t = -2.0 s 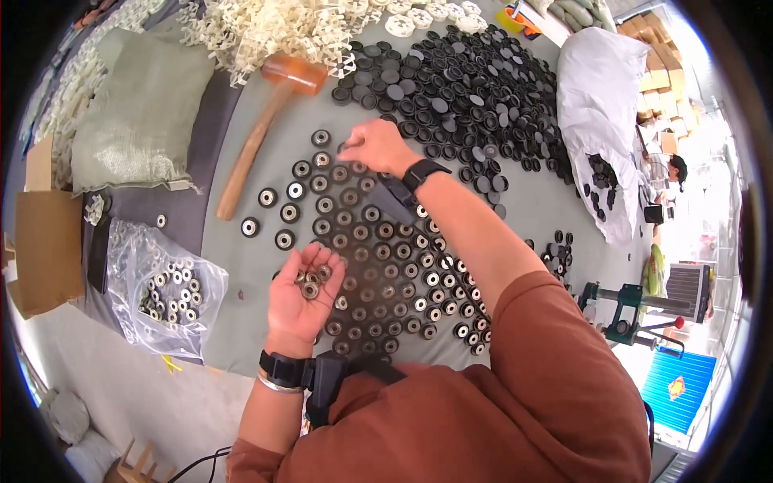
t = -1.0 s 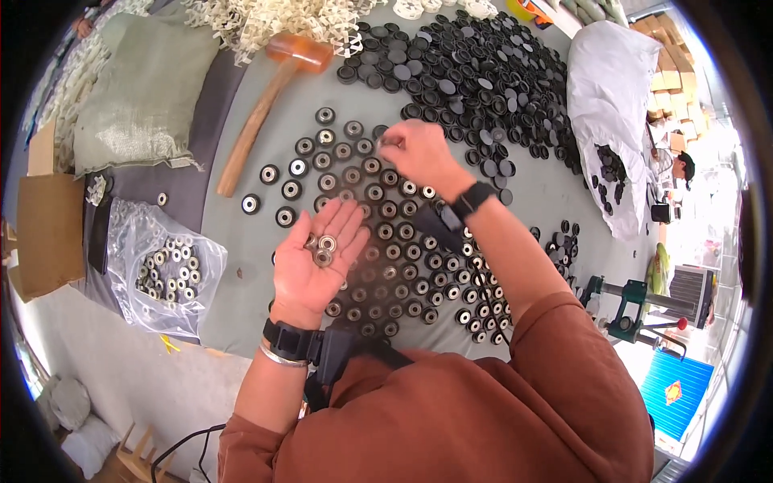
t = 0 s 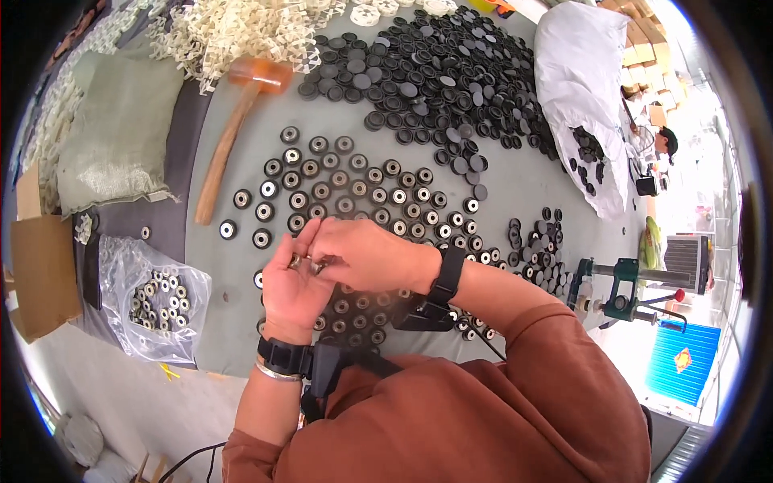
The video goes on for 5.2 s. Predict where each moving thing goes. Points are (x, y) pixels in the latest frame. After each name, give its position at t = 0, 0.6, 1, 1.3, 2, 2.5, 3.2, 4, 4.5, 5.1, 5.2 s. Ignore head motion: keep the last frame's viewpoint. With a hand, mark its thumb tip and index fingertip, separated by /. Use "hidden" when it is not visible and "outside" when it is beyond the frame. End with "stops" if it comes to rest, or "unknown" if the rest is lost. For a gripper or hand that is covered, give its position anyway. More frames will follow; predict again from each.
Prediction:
small handful of metal bearings: (308, 264) (309, 271) (324, 264) (322, 262) (313, 266) (318, 257) (381, 137) (375, 140) stops
black plastic cap: (374, 121) (374, 121) (374, 121) (374, 121) (363, 113) (334, 123) stops
left hand: (285, 236)/(317, 222) (287, 245)/(305, 242) (299, 236)/(322, 232) (294, 236)/(325, 224) (284, 240)/(314, 229) (286, 236)/(318, 219) (285, 245)/(317, 229) (319, 252)/(349, 246) (213, 315)/(241, 302) (168, 316)/(166, 310) (169, 304)/(155, 294)
right hand: (327, 272)/(323, 261) (406, 142)/(405, 139) (409, 156)/(405, 150) (393, 162)/(393, 155) (358, 120)/(363, 106) (365, 173)/(360, 164) (378, 141)/(384, 133) (353, 226)/(347, 215) (388, 153)/(390, 146) (397, 156)/(395, 153) (378, 161)/(374, 155)

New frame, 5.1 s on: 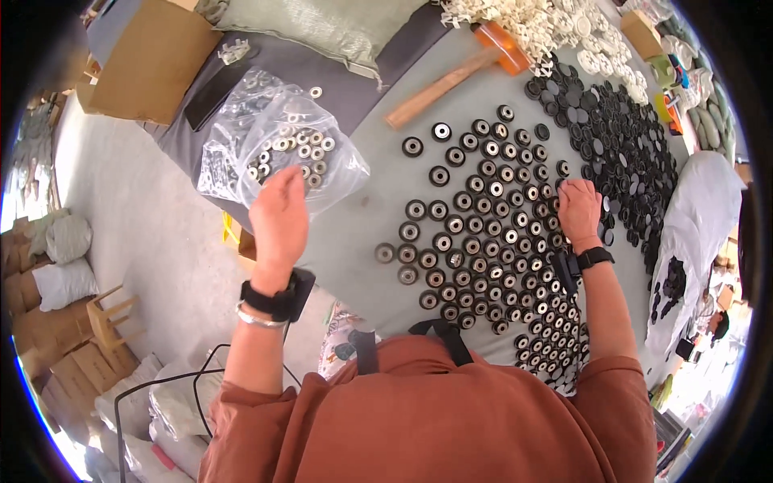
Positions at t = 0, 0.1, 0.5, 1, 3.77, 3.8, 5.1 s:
large handful of metal bearings: hidden hidden hidden hidden (385, 232) (387, 232) (429, 225)
clear plastic bag of bearings: (284, 145) (284, 145) (269, 137) (259, 138) (292, 152) stops
left hand: (299, 179)/(296, 173) (308, 169)/(297, 150) (301, 181)/(287, 164) (272, 153)/(272, 150) (377, 196)/(392, 199) (380, 196)/(394, 199) (425, 189)/(444, 195)
right hand: (565, 192)/(565, 188) (559, 186)/(558, 179) (321, 175)/(316, 168) (288, 129)/(298, 123) (525, 151)/(529, 143) (525, 154)/(529, 146) (514, 154)/(519, 150)

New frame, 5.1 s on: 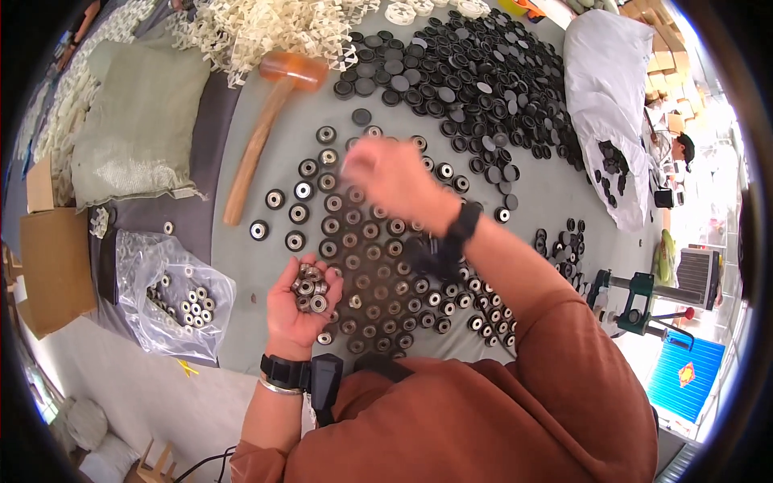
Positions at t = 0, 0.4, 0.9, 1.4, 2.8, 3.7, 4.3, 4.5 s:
large handful of metal bearings: (310, 289) (317, 299) (309, 304) (306, 294) (306, 295) (286, 265) (293, 275) (293, 280)
black plastic cap: (361, 117) (361, 117) (355, 116) (348, 114) (325, 113) stops
left hand: (290, 259)/(307, 256) (300, 269)/(312, 270) (291, 273)/(304, 275) (287, 267)/(301, 263) (286, 268)/(297, 267) (263, 241)/(277, 226) (269, 257)/(281, 246) (270, 263)/(281, 250)
right hand: (346, 177)/(353, 167) (363, 110)/(369, 109) (364, 107)/(380, 99) (348, 128)/(355, 111) (352, 112)/(368, 99) (304, 273)/(292, 260) (326, 115)/(326, 102) (323, 120)/(326, 119)

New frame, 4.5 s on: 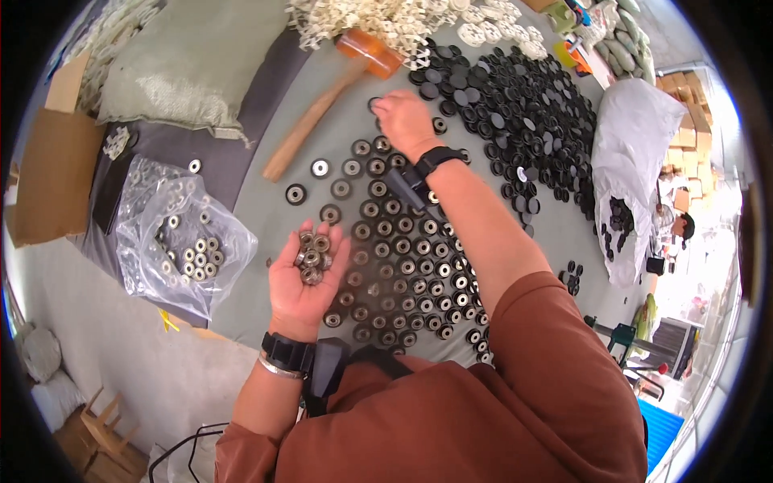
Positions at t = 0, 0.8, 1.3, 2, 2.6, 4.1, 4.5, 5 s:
large handful of metal bearings: (313, 256) (356, 283) (381, 291) (395, 293) (437, 287) stops
black plastic cap: hidden (523, 223) (523, 223) (523, 223) (524, 227) (518, 207) (509, 216) (509, 216)
left hand: (293, 233)/(308, 223) (341, 249)/(362, 246) (372, 259)/(391, 257) (389, 261)/(406, 262) (443, 251)/(453, 265) (442, 257)/(457, 268) (438, 255)/(454, 266) (435, 256)/(452, 264)
right hand: (375, 109)/(377, 109) (480, 207)/(484, 202) (537, 214)/(537, 213) (525, 211)/(526, 205) (526, 241)/(524, 215) (516, 214)/(522, 205) (498, 240)/(498, 230) (460, 304)/(459, 283)

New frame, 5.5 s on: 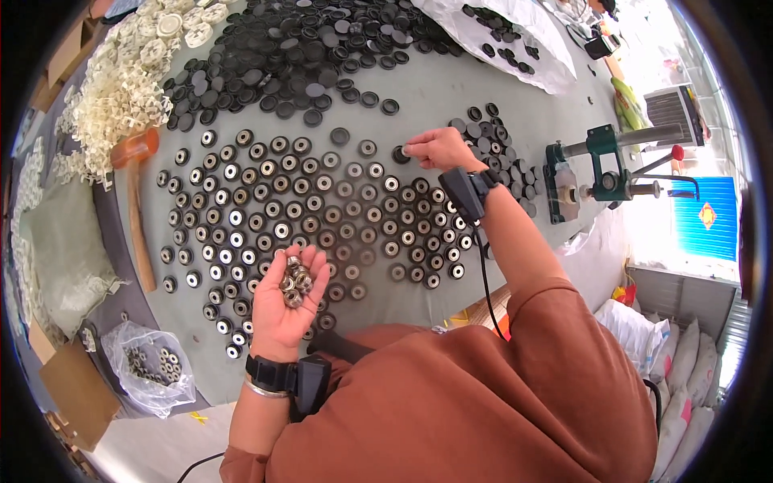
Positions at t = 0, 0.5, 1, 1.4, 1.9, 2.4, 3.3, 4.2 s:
large handful of metal bearings: (296, 281) (305, 270) (300, 267) (295, 269) (294, 257) (284, 246) (284, 254) (278, 250)
metal bearing: (406, 150) (399, 157) (361, 161) stops
metal bearing: hidden hidden hidden hidden hidden (293, 233) hidden (327, 115)
left hand: (276, 253)/(292, 250) (283, 242)/(302, 234) (280, 239)/(300, 230) (272, 245)/(291, 240) (270, 235)/(288, 228) (265, 226)/(281, 217) (261, 232)/(275, 225) (252, 234)/(271, 220)
right hand: (407, 150)/(409, 148) (400, 156)/(408, 155) (320, 271)/(313, 257) (342, 138)/(340, 127) (316, 183)/(314, 171) (310, 240)/(295, 227) (322, 153)/(323, 150) (301, 254)/(297, 239)

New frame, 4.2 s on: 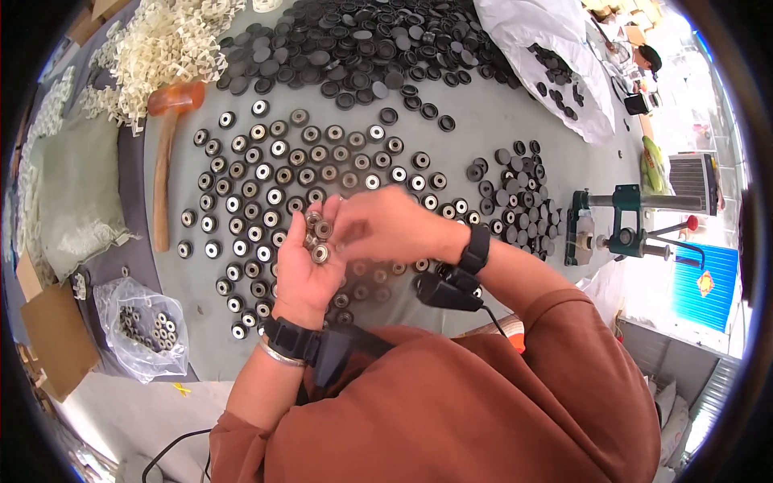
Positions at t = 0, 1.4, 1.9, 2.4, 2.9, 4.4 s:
large handful of metal bearings: (318, 237) (335, 241) (338, 243) (324, 243) (323, 253) (310, 230)
metal bearing: hidden (431, 127) (448, 121) stops
left hand: (293, 215)/(317, 205) (320, 208)/(343, 204) (322, 213)/(342, 211) (313, 204)/(339, 202) (310, 217)/(331, 216) (290, 207)/(316, 196)
right hand: (347, 247)/(344, 231) (432, 126)/(432, 125) (448, 122)/(453, 125) (342, 244)/(333, 228) (447, 113)/(446, 102) (343, 220)/(339, 200)

